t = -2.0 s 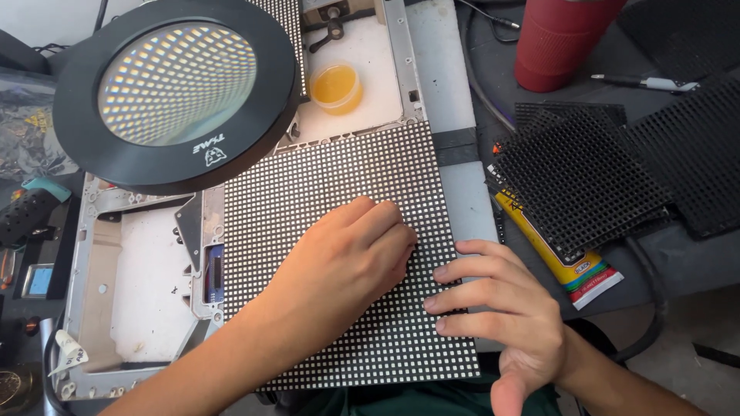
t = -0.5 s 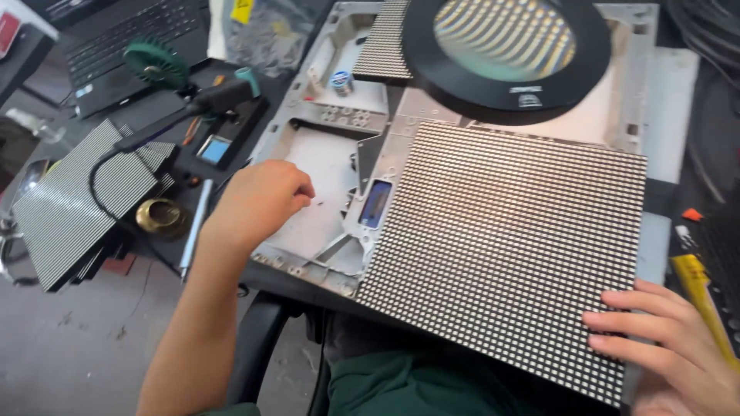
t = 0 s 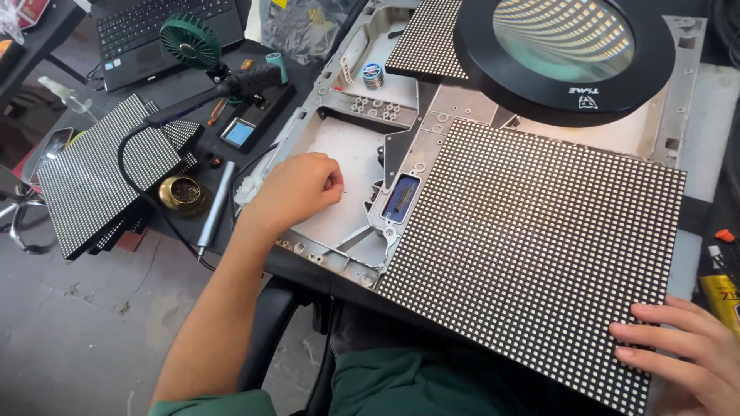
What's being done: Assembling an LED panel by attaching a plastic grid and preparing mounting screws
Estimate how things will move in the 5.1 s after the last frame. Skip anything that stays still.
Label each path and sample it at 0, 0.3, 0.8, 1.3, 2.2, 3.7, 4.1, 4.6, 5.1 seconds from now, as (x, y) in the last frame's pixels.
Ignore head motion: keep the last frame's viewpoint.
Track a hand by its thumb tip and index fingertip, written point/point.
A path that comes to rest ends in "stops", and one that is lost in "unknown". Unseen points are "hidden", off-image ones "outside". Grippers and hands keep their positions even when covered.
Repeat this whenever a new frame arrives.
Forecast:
left hand: (333, 187)/(330, 193) (335, 188)/(336, 191) (386, 174)/(386, 175) (718, 305)/(717, 302) (719, 307)/(718, 306) (505, 207)/(510, 197) (327, 187)/(328, 187) (328, 184)/(326, 189) (327, 183)/(322, 189)
right hand: outside/(629, 351) outside/(625, 354) outside/(635, 362) outside/(670, 378) outside/(692, 374) outside/(661, 370) outside/(627, 357) outside/(637, 354) outside/(632, 353)

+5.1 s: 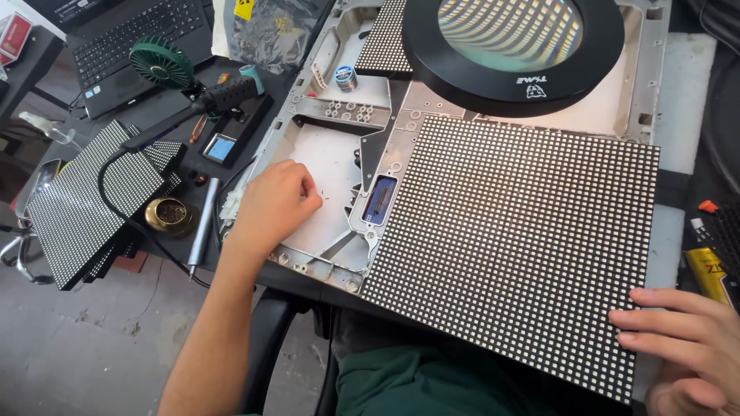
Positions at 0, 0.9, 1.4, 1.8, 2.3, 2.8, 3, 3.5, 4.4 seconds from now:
left hand: (308, 192)/(304, 198) (521, 269)/(524, 269) (519, 269)/(520, 268) (479, 248)/(490, 242) (317, 193)/(319, 193) (320, 193)/(320, 194) (319, 191)/(318, 195) (317, 193)/(316, 197) (542, 283)/(538, 284)
right hand: (714, 407)/(623, 337) outside/(648, 350) (738, 413)/(647, 351) (734, 414)/(642, 348) (723, 413)/(634, 345) (724, 414)/(631, 343) (719, 415)/(629, 344) (720, 412)/(631, 344) outside/(650, 355)

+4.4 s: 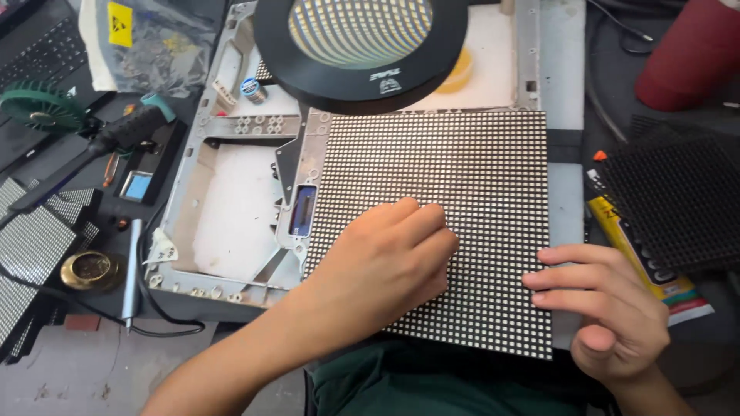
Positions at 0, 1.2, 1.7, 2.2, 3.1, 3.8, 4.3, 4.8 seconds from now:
left hand: (433, 258)/(425, 260) (434, 249)/(433, 264) (245, 222)/(246, 219) (237, 215)/(230, 216) (392, 224)/(419, 215) (508, 264)/(545, 260) (513, 263)/(547, 249) (518, 273)/(556, 246)
right hand: (597, 347)/(538, 301) (601, 348)/(539, 304) (584, 352)/(525, 302) (586, 243)/(560, 227) (578, 339)/(529, 306) (607, 335)/(549, 305) (613, 336)/(555, 303) (605, 330)/(549, 302)

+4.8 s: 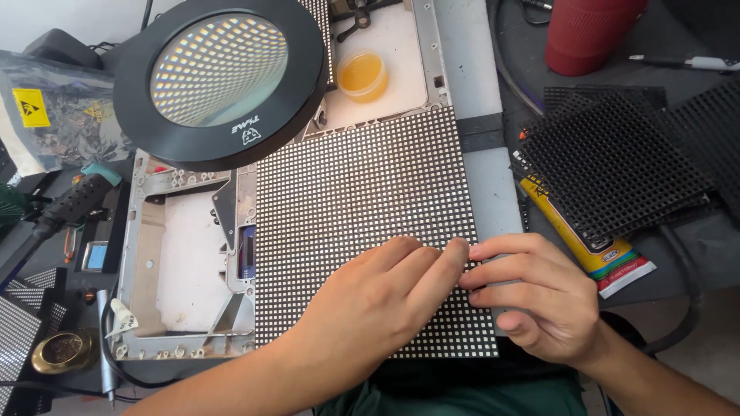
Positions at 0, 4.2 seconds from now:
anti-static bag with yellow label: (60, 116) (198, 222)
left hand: (432, 280)/(459, 246) (176, 305)/(174, 297)
right hand: (510, 326)/(471, 301) (551, 138)/(522, 132)

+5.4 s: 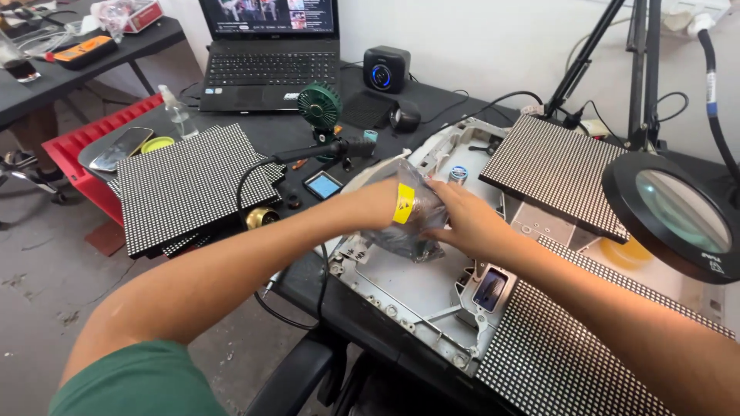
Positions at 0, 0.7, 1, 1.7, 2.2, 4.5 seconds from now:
anti-static bag with yellow label: (407, 210) (428, 183) (434, 162) (446, 153) (448, 151) (471, 118)
left hand: (416, 219)/(409, 208) (399, 175)/(405, 173) (400, 199)/(407, 196) (415, 266)/(420, 265) (415, 261)/(421, 261) (445, 141)/(430, 131)
right hand: (423, 236)/(424, 181) (446, 195)/(459, 185) (455, 185)/(471, 178) (464, 177)/(476, 172) (467, 172)/(480, 171) unknown

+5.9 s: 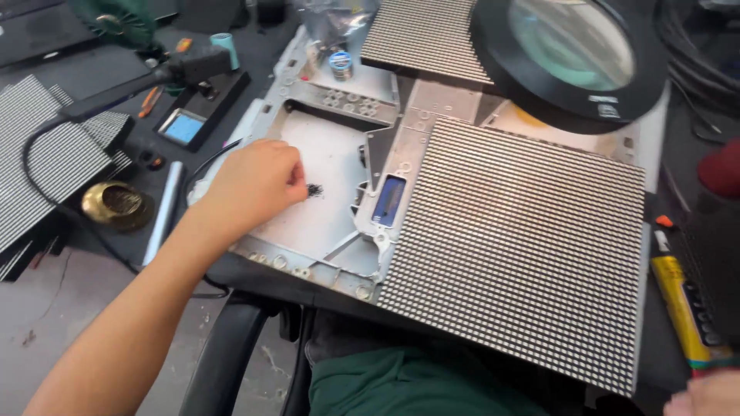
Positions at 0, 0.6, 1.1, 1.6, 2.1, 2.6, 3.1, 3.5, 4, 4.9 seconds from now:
left hand: (302, 182)/(286, 187) (402, 193)/(402, 194) (592, 251)/(589, 262) (692, 279)/(685, 275) (674, 312)/(664, 304) (680, 309)/(667, 315) (645, 273)/(647, 270) (320, 180)/(318, 177) (287, 181)/(285, 187) (459, 237)/(461, 237)
right hand: outside/(683, 385) outside/(663, 337) outside/(676, 337) outside/(681, 339) outside/(687, 342) outside/(690, 342) outside/(682, 332) (725, 377)/(644, 303) (694, 326)/(635, 282) outside/(652, 300)

